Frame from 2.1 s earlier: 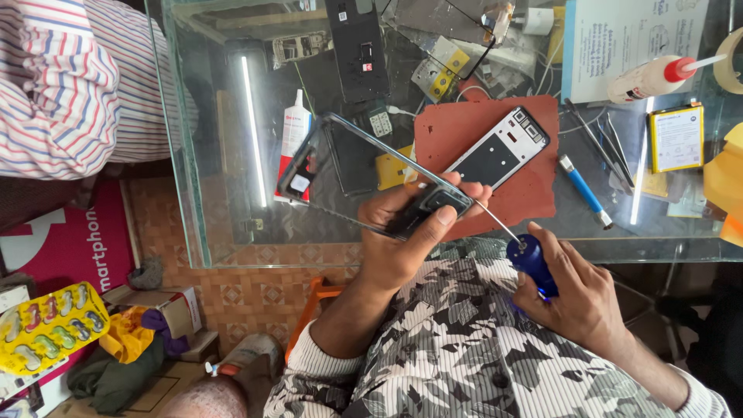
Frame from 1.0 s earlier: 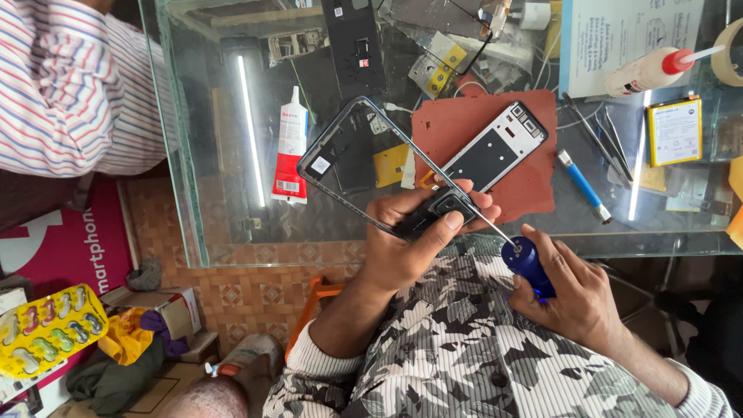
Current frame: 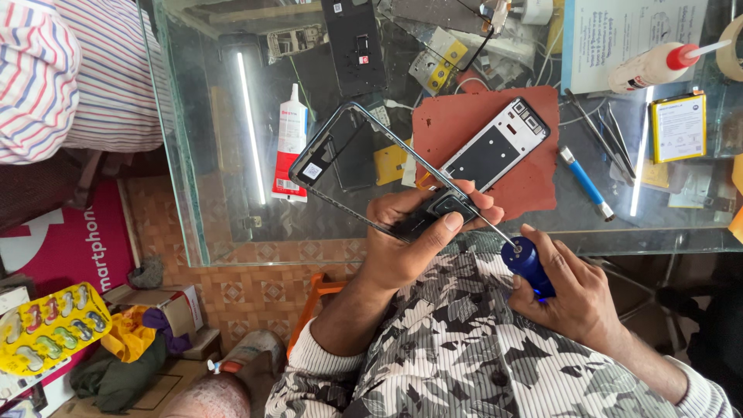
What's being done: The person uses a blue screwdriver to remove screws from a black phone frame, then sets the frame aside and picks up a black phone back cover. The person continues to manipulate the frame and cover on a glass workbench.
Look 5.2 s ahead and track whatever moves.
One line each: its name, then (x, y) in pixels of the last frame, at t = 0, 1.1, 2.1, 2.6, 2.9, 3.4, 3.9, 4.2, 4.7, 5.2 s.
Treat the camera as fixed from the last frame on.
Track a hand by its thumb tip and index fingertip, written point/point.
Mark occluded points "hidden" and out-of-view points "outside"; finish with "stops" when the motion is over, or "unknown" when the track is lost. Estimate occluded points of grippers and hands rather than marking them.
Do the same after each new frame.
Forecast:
black phone frame: (381, 173) (392, 177) (391, 183) (400, 179) (404, 179) (409, 180) (412, 180) (387, 173) stops
left hand: (456, 215)/(470, 190) (466, 222)/(481, 202) (467, 226)/(480, 205) (473, 226)/(485, 177) (475, 229)/(492, 194) (479, 232)/(494, 202) (480, 229)/(495, 199) (461, 215)/(470, 178) (460, 219)/(470, 185) (462, 222)/(475, 188)

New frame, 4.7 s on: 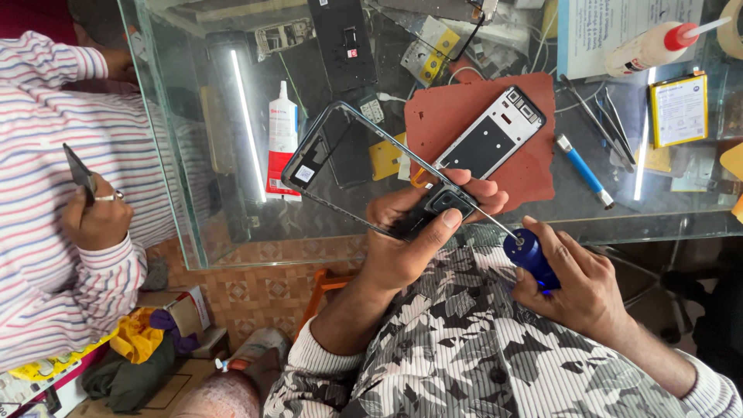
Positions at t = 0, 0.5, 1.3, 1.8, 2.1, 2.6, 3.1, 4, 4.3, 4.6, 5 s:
black phone frame: (377, 172) (381, 173) (384, 173) (381, 177) (383, 176) (388, 174) (410, 168) (432, 164) (432, 164) (442, 170) (440, 165)
blue electric screwdriver: (529, 254) (528, 254) (526, 253) (525, 255) (525, 254) (524, 253) (526, 250) (555, 246) stops
left hand: (455, 213)/(464, 178) (457, 216)/(469, 182) (458, 218)/(471, 188) (456, 220)/(471, 183) (459, 219)/(473, 191) (463, 219)/(477, 192) (476, 223)/(491, 187) (459, 209)/(479, 187) (458, 211)/(479, 191) (464, 217)/(486, 197) (465, 212)/(486, 185)
right hand: (525, 267)/(537, 217) (522, 268)/(536, 220) (522, 268)/(537, 217) (520, 270)/(535, 220) (518, 270)/(534, 220) (519, 268)/(534, 218) (521, 268)/(535, 214) (549, 263)/(558, 214) (549, 260)/(558, 214) stops

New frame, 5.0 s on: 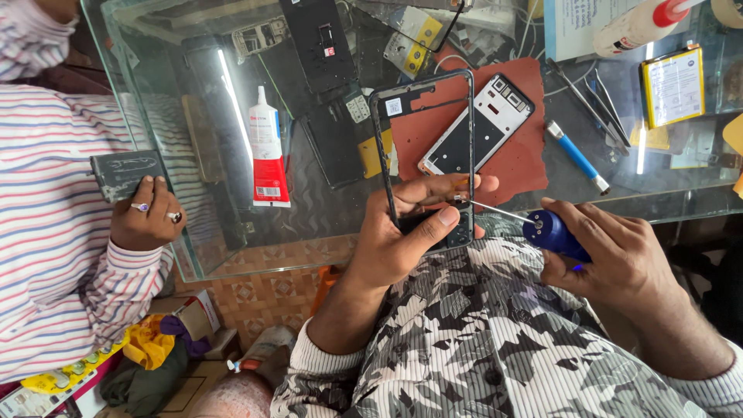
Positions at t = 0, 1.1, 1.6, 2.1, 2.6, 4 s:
black phone frame: (425, 165) (378, 131) (368, 135) (382, 127) (393, 127) (426, 135)
blue electric screwdriver: (551, 233) (508, 254) stops
left hand: (453, 212)/(474, 182) (324, 220)/(411, 116) (316, 233)/(401, 122) (327, 227)/(425, 121) (343, 244)/(440, 127) (375, 267)/(469, 140)
right hand: (548, 249)/(554, 199) (505, 269)/(511, 220) stops

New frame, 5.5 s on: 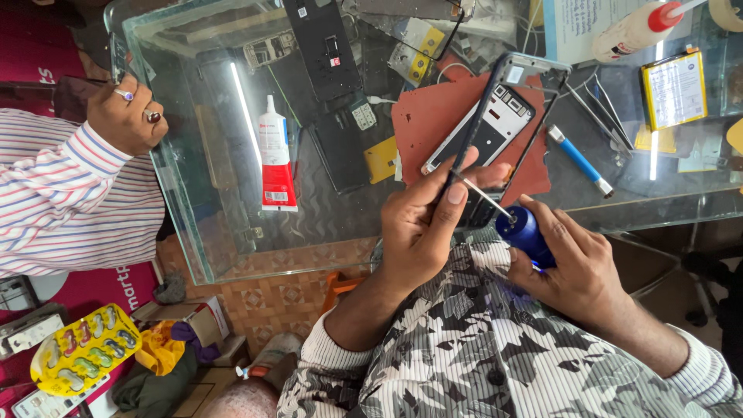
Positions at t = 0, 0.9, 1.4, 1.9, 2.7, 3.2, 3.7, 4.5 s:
black phone frame: (502, 145) (507, 165) (501, 164) (498, 160) (503, 180) (465, 132) (493, 140) (482, 141)
blue electric screwdriver: (524, 232) (530, 231) (535, 227) (560, 218) (554, 199) (534, 232) (517, 234) (511, 236)
left hand: (457, 187)/(473, 149) (457, 198)/(470, 158) (453, 200)/(473, 161) (449, 192)/(470, 159) (464, 184)/(479, 158) (449, 181)/(453, 168) (465, 196)/(473, 190) (450, 196)/(454, 186)
right hand: (514, 249)/(528, 195) (519, 247)/(536, 197) (520, 241)/(542, 192) (538, 232)/(561, 177) (556, 213)/(536, 171) (526, 247)/(544, 186) (510, 246)/(528, 198) (506, 250)/(524, 195)

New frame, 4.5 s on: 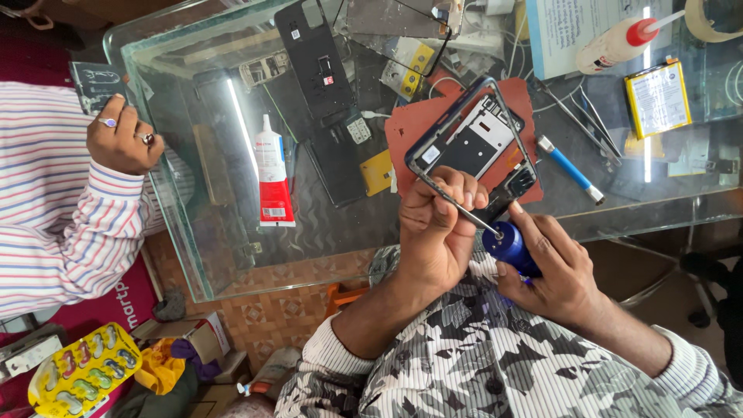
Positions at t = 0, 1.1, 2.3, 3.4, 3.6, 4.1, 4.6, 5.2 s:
black phone frame: (472, 154) (476, 154) (475, 175) (475, 191) (475, 195) (469, 191) (468, 202) (470, 210)
blue electric screwdriver: (506, 245) (502, 240) (512, 243) (517, 223) (520, 219) (519, 212) (523, 212) (535, 207)
left hand: (443, 208)/(447, 198) (451, 210)/(448, 193) (450, 203)/(455, 177) (439, 182)/(450, 160) (443, 183)/(455, 163) (457, 182)/(460, 158) (452, 184)/(461, 171) (456, 191)/(468, 174)
right hand: (502, 259)/(517, 205) (495, 254)/(516, 199) (508, 260)/(521, 206) (511, 240)/(524, 187) (512, 236)/(527, 184) (514, 229)/(524, 174) (520, 228)/(528, 178) (527, 221)/(536, 173)

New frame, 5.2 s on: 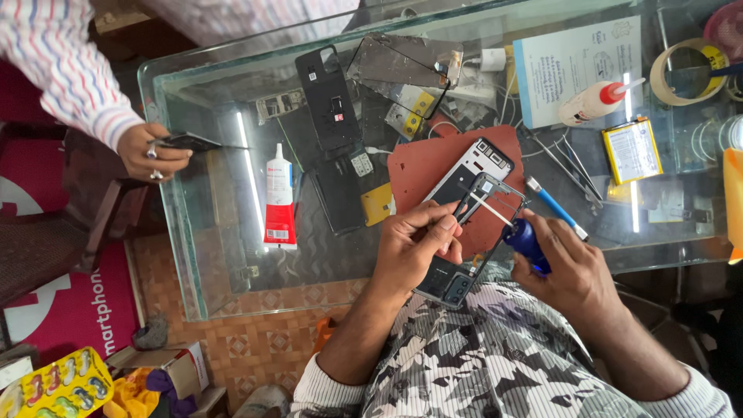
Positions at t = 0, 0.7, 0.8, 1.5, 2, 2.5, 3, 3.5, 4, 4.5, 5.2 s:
black phone frame: (464, 242) (445, 221) (449, 223) (450, 207) (442, 201) (453, 201) (468, 203) (467, 210) (467, 211) (468, 213) (445, 202)
blue electric screwdriver: (525, 242) (517, 250) (512, 253) (496, 282) (503, 283) (489, 276) (490, 279) stops
left hand: (451, 223)/(462, 208) (437, 204)/(447, 195) (435, 209)/(442, 202) (425, 228)/(430, 221) (415, 226)/(414, 212) (428, 229)/(430, 226) (433, 240)/(440, 226) (438, 247)/(446, 242) (438, 249)/(444, 245) (435, 247)/(440, 233) (410, 238)/(415, 223)
right hand: (517, 255)/(525, 210) (510, 269)/(517, 217) (505, 273)/(513, 221) (492, 296)/(502, 247) (496, 297)/(508, 246) (485, 290)/(498, 240) (483, 291)/(499, 246) (480, 292)/(500, 248) (482, 293)/(500, 249) (483, 295)/(503, 250) (486, 297)/(504, 247)

